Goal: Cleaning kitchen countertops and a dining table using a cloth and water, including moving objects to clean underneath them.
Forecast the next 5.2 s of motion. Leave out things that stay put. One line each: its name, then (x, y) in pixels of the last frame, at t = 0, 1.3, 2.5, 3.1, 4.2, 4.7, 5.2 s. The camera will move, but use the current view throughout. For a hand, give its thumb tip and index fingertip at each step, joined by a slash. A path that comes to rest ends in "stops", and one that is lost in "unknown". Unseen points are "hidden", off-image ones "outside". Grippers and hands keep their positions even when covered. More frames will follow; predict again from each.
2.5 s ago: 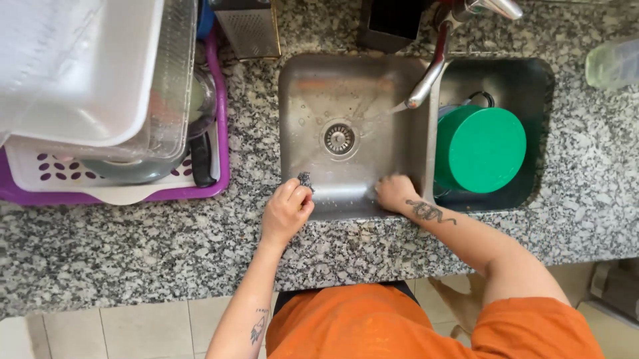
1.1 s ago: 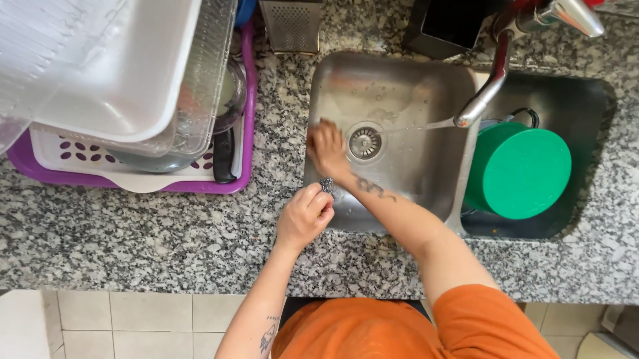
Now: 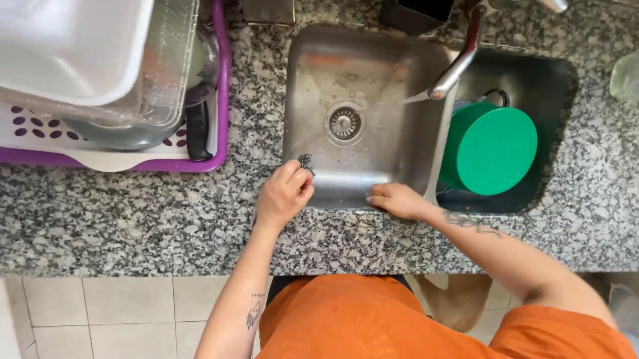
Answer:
orange cloth: hidden (380, 123) (332, 55) (294, 69) (325, 178) (406, 138) hidden
steel wool scourer: (306, 163) (300, 164) (307, 170) (304, 164) (304, 163) (308, 168) (327, 168)
right hand: (364, 200)/(367, 202) (377, 126)/(376, 117) (346, 48)/(342, 48) (294, 83)/(299, 69) (324, 184)/(327, 173) (407, 156)/(407, 152) (298, 208)/(295, 205)

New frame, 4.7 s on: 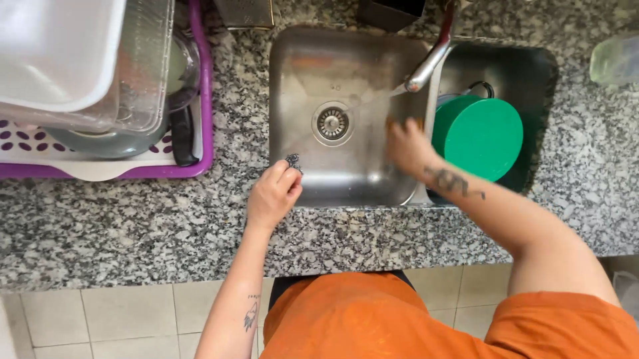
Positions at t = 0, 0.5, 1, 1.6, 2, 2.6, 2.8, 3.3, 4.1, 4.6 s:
orange cloth: (392, 130) hidden hidden hidden (388, 87) (391, 106) (391, 96) (353, 89) (364, 100) (364, 107)
steel wool scourer: (294, 162) (314, 161) (333, 161) hidden hidden hidden hidden hidden (351, 167) (351, 167)
left hand: (293, 181)/(294, 181) (293, 187)/(293, 188) (328, 165)/(330, 158) (376, 120)/(366, 130) (383, 136)/(381, 127) (390, 84)/(389, 81) (405, 78)/(391, 80) (379, 85)/(370, 85) (360, 63)/(359, 84) (382, 65)/(371, 83)
right hand: (394, 147)/(395, 143) (287, 202)/(285, 201) (363, 157)/(370, 158) (383, 77)/(387, 72) (381, 79)/(395, 63) (413, 82)/(394, 87) (394, 80)/(380, 79) (374, 56)/(368, 75) (376, 88)/(371, 92) (378, 81)/(365, 101)

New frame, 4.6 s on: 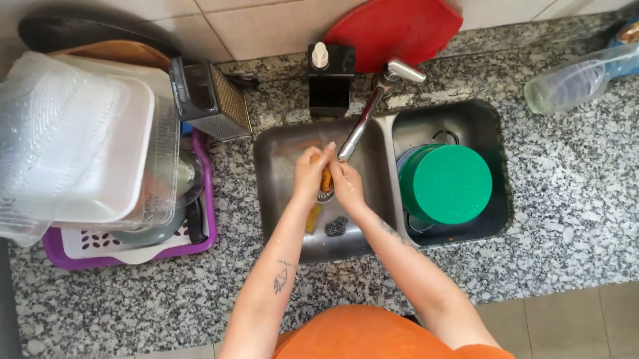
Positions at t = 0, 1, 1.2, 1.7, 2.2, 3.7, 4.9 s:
orange cloth: (326, 178) (337, 167) (335, 171) (334, 170) (334, 173) (338, 176) (360, 169)
left hand: (331, 147)/(328, 160) (327, 152)/(328, 167) (331, 153)/(327, 155) (339, 167)/(332, 157) (332, 160)/(327, 152) (338, 160)/(337, 158) (337, 186)/(333, 179)
right hand: (331, 158)/(329, 173) (351, 127)/(347, 147) (336, 151)/(336, 143) (337, 161)/(337, 159) (342, 172)/(347, 150) (343, 189)/(353, 172) (395, 146)/(395, 141)

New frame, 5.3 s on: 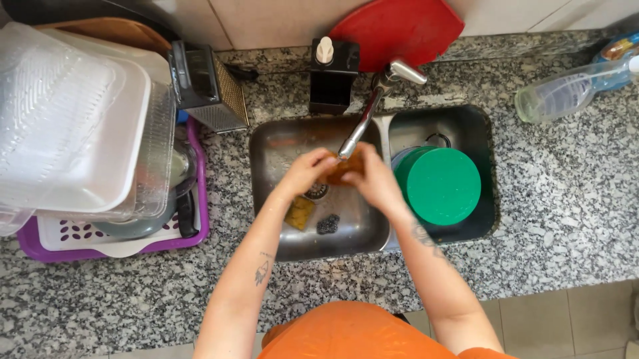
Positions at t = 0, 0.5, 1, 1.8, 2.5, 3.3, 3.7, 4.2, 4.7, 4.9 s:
orange cloth: (344, 169) (338, 167) (361, 169) (362, 111) (355, 158) (361, 169) (332, 164) (343, 171) (343, 206) (352, 207)
left hand: (334, 160)/(334, 158) (324, 158)/(322, 154) (340, 174)/(332, 172) (353, 111)/(362, 115) (340, 147)/(343, 147) (331, 172)/(335, 152) (319, 163)/(324, 145) (317, 192)/(333, 181) (341, 190)/(336, 188) (350, 211)/(338, 206)
right hand: (344, 170)/(356, 152) (360, 165)/(357, 155) (383, 148)/(383, 148) (383, 90)/(378, 89) (375, 135)/(370, 128) (388, 176)/(404, 161) (323, 174)/(327, 163) (329, 170)/(328, 169) (338, 215)/(342, 203) (357, 204)/(354, 189)

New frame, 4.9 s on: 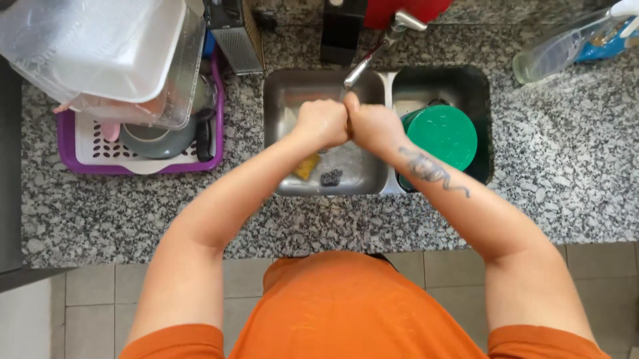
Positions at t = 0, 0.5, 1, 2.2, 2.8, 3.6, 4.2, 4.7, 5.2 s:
orange cloth: (349, 126) hidden hidden (339, 126) (408, 53) (400, 46) (396, 53) (396, 53) (397, 46)
steel wool scourer: (330, 177) (330, 177) (330, 177) (330, 177) (330, 177) hidden hidden (311, 147) hidden
yellow sponge: (306, 168) (306, 168) (306, 168) (306, 168) (309, 161) (344, 192) hidden hidden (344, 30)
left hand: (348, 128)/(338, 127) (375, 150)/(365, 151) (359, 137)/(376, 132) (345, 143)/(345, 143) (310, 164)/(306, 142) (358, 185)/(345, 177) (334, 145)/(325, 166) (318, 120)/(315, 123) (351, 31)/(351, 13)
right hand: (354, 121)/(352, 107) (356, 108)/(353, 113) (353, 172)/(354, 169) (346, 115)/(341, 105) (429, 58)/(419, 10) (419, 51)/(416, 9) (418, 57)/(417, 16) (419, 53)/(417, 15) (421, 32)/(418, 8)

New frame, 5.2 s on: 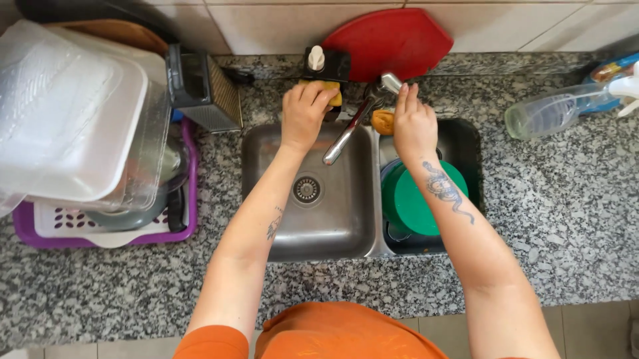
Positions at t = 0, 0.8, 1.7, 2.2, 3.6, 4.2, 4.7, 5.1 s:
orange cloth: (383, 122) (399, 137) outside outside outside outside outside outside
left hand: (333, 105)/(333, 91) (313, 201)/(313, 195) outside outside outside outside outside outside
right hand: (409, 108)/(405, 86) (409, 152)/(416, 117) outside outside outside outside outside outside

